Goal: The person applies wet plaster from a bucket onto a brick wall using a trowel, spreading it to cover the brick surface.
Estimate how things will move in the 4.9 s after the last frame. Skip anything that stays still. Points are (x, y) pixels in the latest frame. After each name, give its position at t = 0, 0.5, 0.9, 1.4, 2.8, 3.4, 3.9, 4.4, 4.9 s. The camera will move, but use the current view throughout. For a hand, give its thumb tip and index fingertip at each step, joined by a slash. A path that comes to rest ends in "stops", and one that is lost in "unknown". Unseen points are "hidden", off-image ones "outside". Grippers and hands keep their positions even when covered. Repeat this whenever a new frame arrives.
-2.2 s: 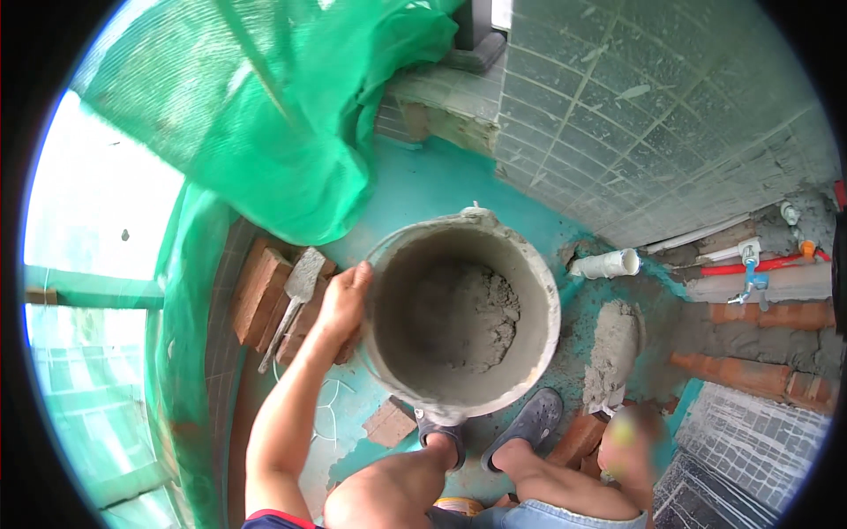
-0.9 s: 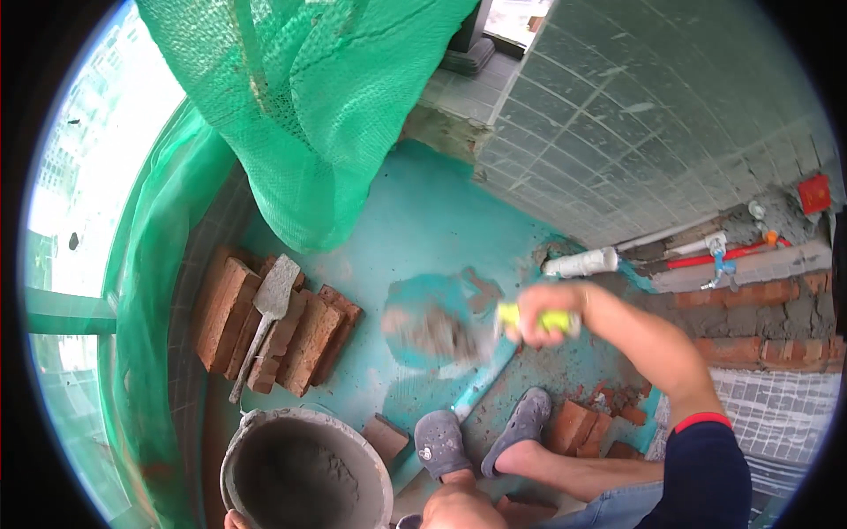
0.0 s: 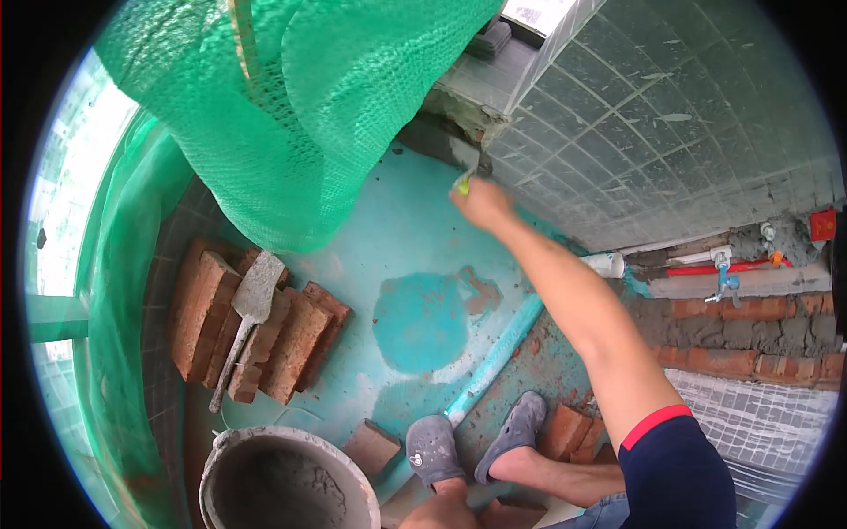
trowel with yellow-green handle: (457, 156) (490, 154) (501, 175) (495, 194) (481, 254) (472, 223) (460, 199) (456, 276) (508, 210)
right hand: (450, 202)/(467, 198) (478, 190)/(493, 193) (497, 212)/(518, 210) (476, 227)/(487, 228) (490, 300)/(500, 282) (485, 263)/(492, 250) (472, 243)/(477, 234) (469, 308)/(475, 288) (481, 258)/(486, 268)

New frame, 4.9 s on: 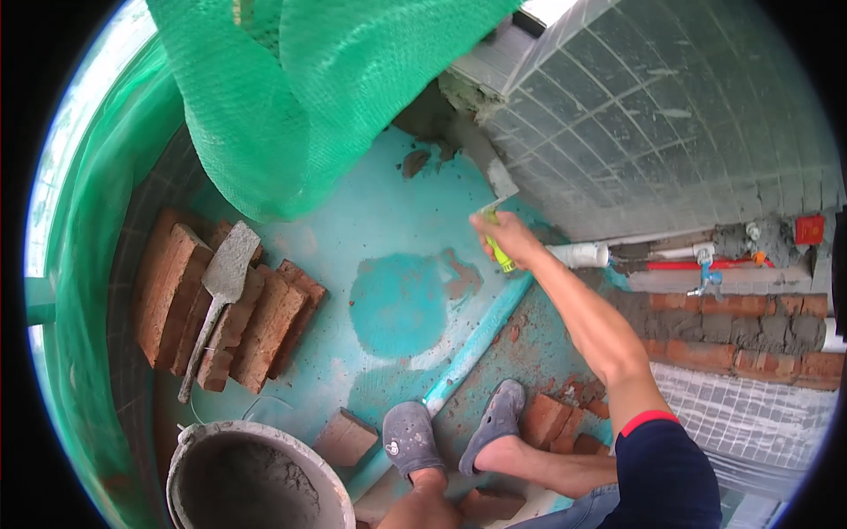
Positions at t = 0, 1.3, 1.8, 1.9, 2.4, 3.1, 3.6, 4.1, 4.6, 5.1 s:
trowel with yellow-green handle: (494, 192) (420, 191) (410, 174) (424, 192) (478, 278) (470, 215) (432, 145) (457, 174) (413, 202) (397, 181)
right hand: (464, 239)/(468, 249) (410, 191)/(405, 215) (398, 184)/(394, 207) (406, 230)/(413, 243) (486, 271)/(480, 278) (465, 265)/(480, 260) (431, 189)/(446, 180) (457, 219)/(473, 215) (417, 208)/(420, 229) (392, 206)/(397, 228)

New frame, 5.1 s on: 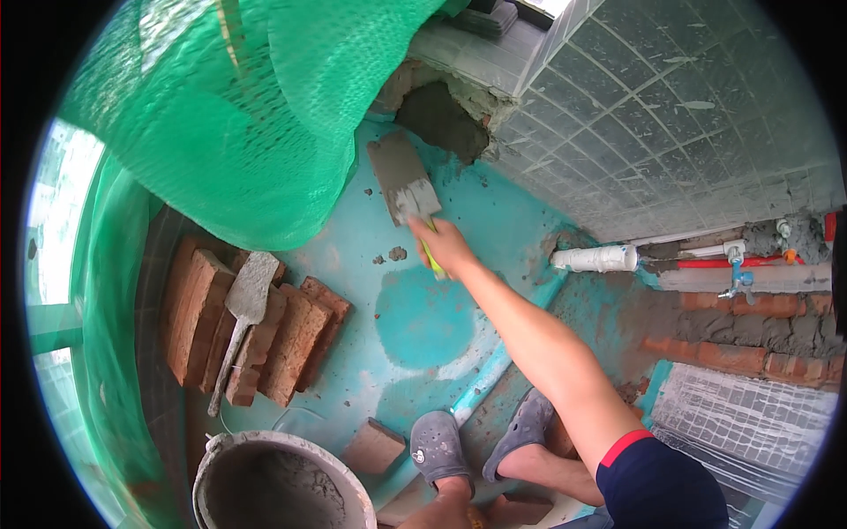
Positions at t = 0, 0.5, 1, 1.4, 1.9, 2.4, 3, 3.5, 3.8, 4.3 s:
grey mortar bucket: (283, 487) (287, 512) outside (298, 511) (293, 508) (295, 503) (285, 520) (288, 501) (296, 501) (298, 493)
trowel with yellow-green handle: (412, 198) (354, 457) (336, 497) (361, 482) (465, 314) (474, 266) (307, 459) (310, 472) (364, 485) (494, 313)
left hand: outside (223, 523)/outside (251, 528)/outside outside outside outside outside (229, 520)/outside (219, 527)/outside outside
right hand: (408, 225)/(415, 245) (406, 477)/(413, 456) (361, 509)/(375, 491) (400, 498)/(417, 477) (502, 282)/(513, 302) (494, 269)/(509, 293) (338, 479)/(346, 466) (335, 482)/(353, 469) (399, 489)/(411, 476) (513, 295)/(527, 317)

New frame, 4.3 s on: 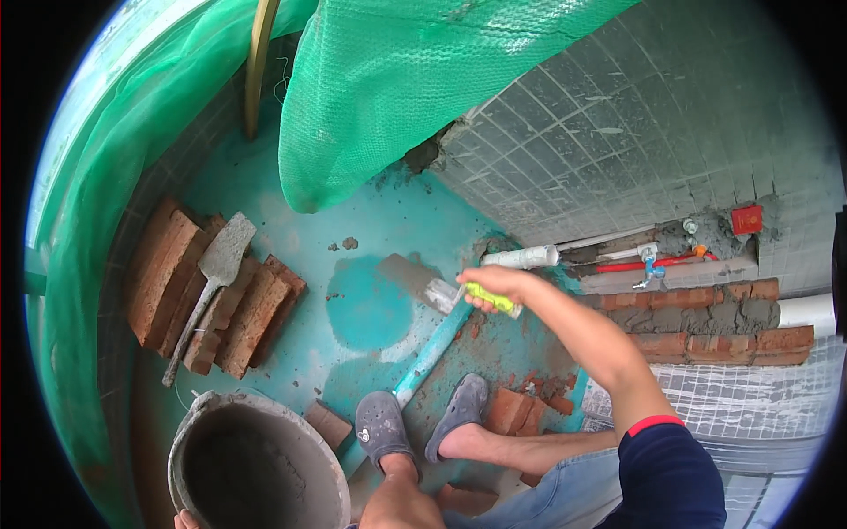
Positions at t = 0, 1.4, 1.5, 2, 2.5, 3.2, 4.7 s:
trowel with yellow-green handle: (442, 291) (406, 157) (406, 155) (397, 182) (415, 302) (383, 190) (383, 217)
left hand: (185, 511)/(193, 515) (176, 513)/(186, 515) (176, 514)/(188, 518) (176, 513)/(193, 523) (174, 514)/(189, 520) (175, 510)/(183, 510) (166, 506)/(182, 518)
right hand: (459, 275)/(470, 295) (387, 145)/(372, 166) (387, 143)/(369, 163) (372, 208)/(366, 229) (452, 280)/(454, 293) (374, 195)/(370, 204) (379, 254)/(384, 262)

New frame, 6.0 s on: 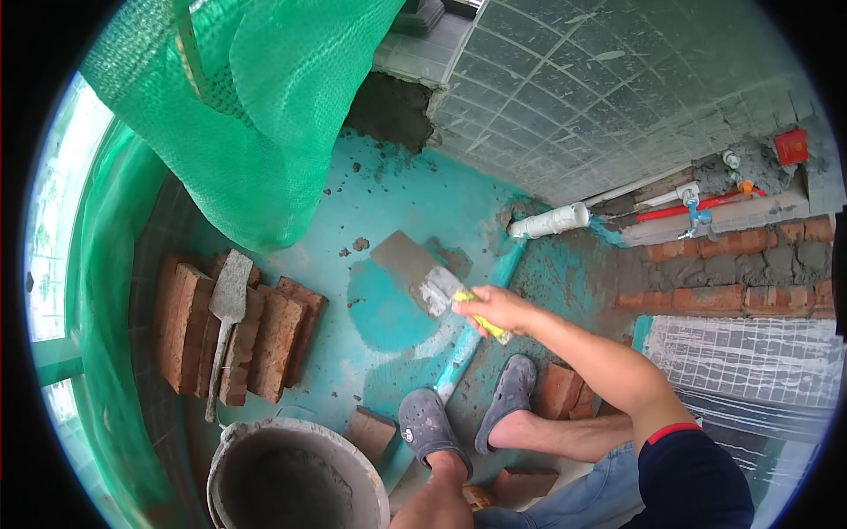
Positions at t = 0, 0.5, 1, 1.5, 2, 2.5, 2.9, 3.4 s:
grey mortar bucket: (298, 480) (303, 500) (371, 497) (503, 336) (536, 336) (528, 320) (526, 321) (519, 323)
trowel with yellow-green handle: (434, 287) (574, 399) (674, 380) (620, 385) (535, 271) (477, 332) (499, 257) (491, 271)
left hand: outside outside (263, 522)/outside (437, 320)/(399, 346) (521, 294)/(489, 309) (504, 266)/(471, 289) (503, 263)/(468, 289) (491, 264)/(453, 287)
right hand: (457, 310)/(465, 316) (608, 429)/(609, 409) (662, 427)/(667, 415) (619, 429)/(616, 418) (529, 308)/(534, 298) (483, 374)/(477, 371) (506, 313)/(496, 291) (492, 348)/(483, 332)

